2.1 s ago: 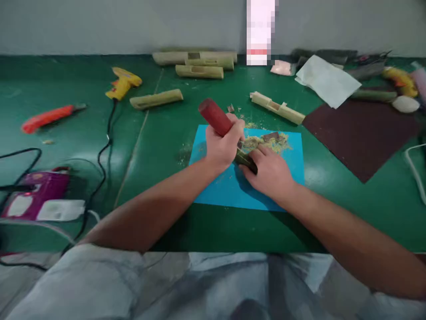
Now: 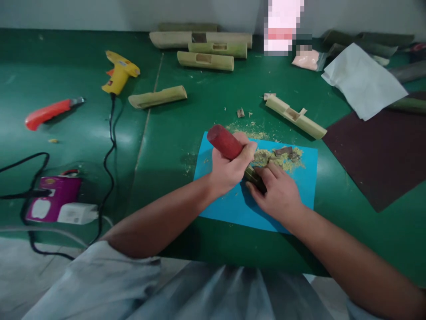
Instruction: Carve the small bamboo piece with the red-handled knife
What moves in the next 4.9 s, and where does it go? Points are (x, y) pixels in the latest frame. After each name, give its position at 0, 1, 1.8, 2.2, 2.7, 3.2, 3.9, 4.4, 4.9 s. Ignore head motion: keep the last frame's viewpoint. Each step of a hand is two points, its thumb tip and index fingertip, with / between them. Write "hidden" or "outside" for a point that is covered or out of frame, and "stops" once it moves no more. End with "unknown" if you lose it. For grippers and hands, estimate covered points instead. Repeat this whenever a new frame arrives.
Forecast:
red-handled carving knife: (229, 147) (220, 158) (219, 162) (220, 165) (227, 171) (223, 167) (226, 166) (224, 168) (227, 168)
left hand: (257, 141)/(250, 160) (247, 148)/(243, 164) (240, 153)/(245, 165) (245, 157)/(247, 167) (254, 163)/(251, 172) stops

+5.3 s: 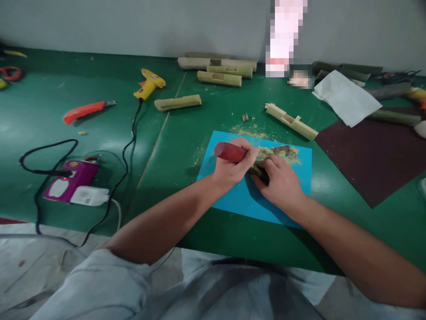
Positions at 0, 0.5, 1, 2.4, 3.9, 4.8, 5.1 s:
red-handled carving knife: (234, 154) (234, 154) (232, 152) (236, 152) (230, 135) (240, 148) (234, 141)
left hand: (258, 148)/(252, 158) (256, 148)/(251, 158) (255, 147)/(250, 158) (261, 148)/(253, 157) (257, 131)/(247, 149) (264, 146)/(248, 160) (255, 143)/(244, 158)

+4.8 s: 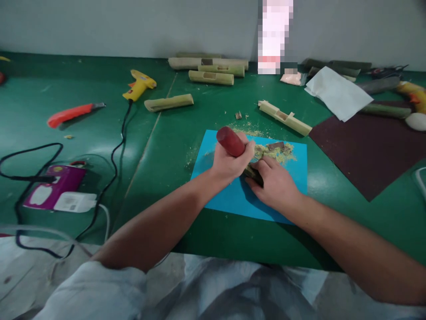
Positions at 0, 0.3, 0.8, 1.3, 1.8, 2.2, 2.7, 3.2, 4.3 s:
red-handled carving knife: (233, 145) (226, 138) (229, 140) (225, 135) (229, 139) (232, 140) (227, 138) (235, 143) (231, 143)
left hand: (257, 142)/(241, 157) (248, 140)/(238, 155) (254, 137)/(244, 152) (247, 137)/(240, 153) (252, 136)/(243, 151) (249, 142)/(237, 156) (253, 134)/(244, 150) (256, 144)/(242, 157) (253, 146)/(240, 158)

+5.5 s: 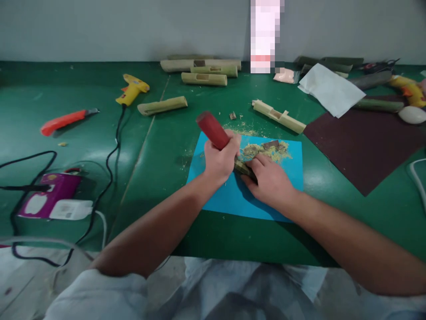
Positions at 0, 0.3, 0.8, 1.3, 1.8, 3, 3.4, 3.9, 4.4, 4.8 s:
red-handled carving knife: (218, 136) (221, 138) (223, 141) (217, 136) (230, 140) (219, 137) (227, 140) (185, 121) (211, 159) (214, 164)
left hand: (240, 135)/(232, 153) (247, 132)/(238, 151) (247, 138)/(238, 153) (241, 134)/(234, 151) (247, 145)/(236, 156) (246, 130)/(238, 150) (247, 141)/(234, 158) (189, 114)/(221, 141) (240, 160)/(237, 160) (246, 170)/(241, 167)

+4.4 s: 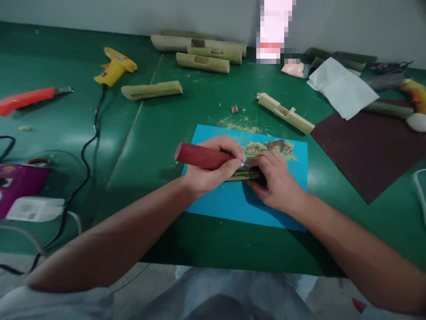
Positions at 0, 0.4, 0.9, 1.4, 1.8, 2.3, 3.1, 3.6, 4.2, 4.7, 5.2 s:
red-handled carving knife: (212, 159) (215, 165) (217, 173) (205, 171) (210, 168) (217, 170) (212, 167) (216, 172) (217, 170) (212, 170) (197, 168)
small dark green bamboo piece: (242, 175) (246, 175) (253, 175) (245, 175) (247, 176) (254, 175) (249, 176) (254, 177) (253, 176) (250, 175) (241, 174)
left hand: (246, 162)/(241, 161) (253, 175)/(246, 170) (253, 179)/(249, 181) (248, 174)/(237, 178) (246, 174)/(246, 172) (251, 172)/(250, 176) (251, 169)/(248, 173) (254, 175)/(250, 177) (254, 174)/(250, 176) (251, 170)/(245, 178) (235, 157)/(232, 171)

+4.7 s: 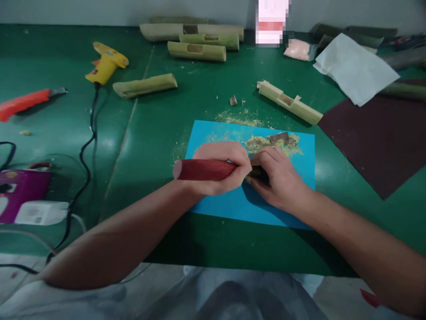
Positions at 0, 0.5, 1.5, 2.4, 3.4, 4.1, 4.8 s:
red-handled carving knife: (210, 170) (192, 169) (207, 168) (212, 170) (215, 168) (200, 178) (216, 173)
small dark green bamboo piece: (252, 172) (243, 171) (251, 172) (254, 172) (255, 172) (246, 173) (258, 174)
left hand: (252, 168)/(246, 177) (233, 155)/(231, 170) (251, 168)/(245, 178) (255, 171)/(250, 176) (254, 169)/(250, 175) (251, 173)/(236, 180) (257, 173)/(253, 178)

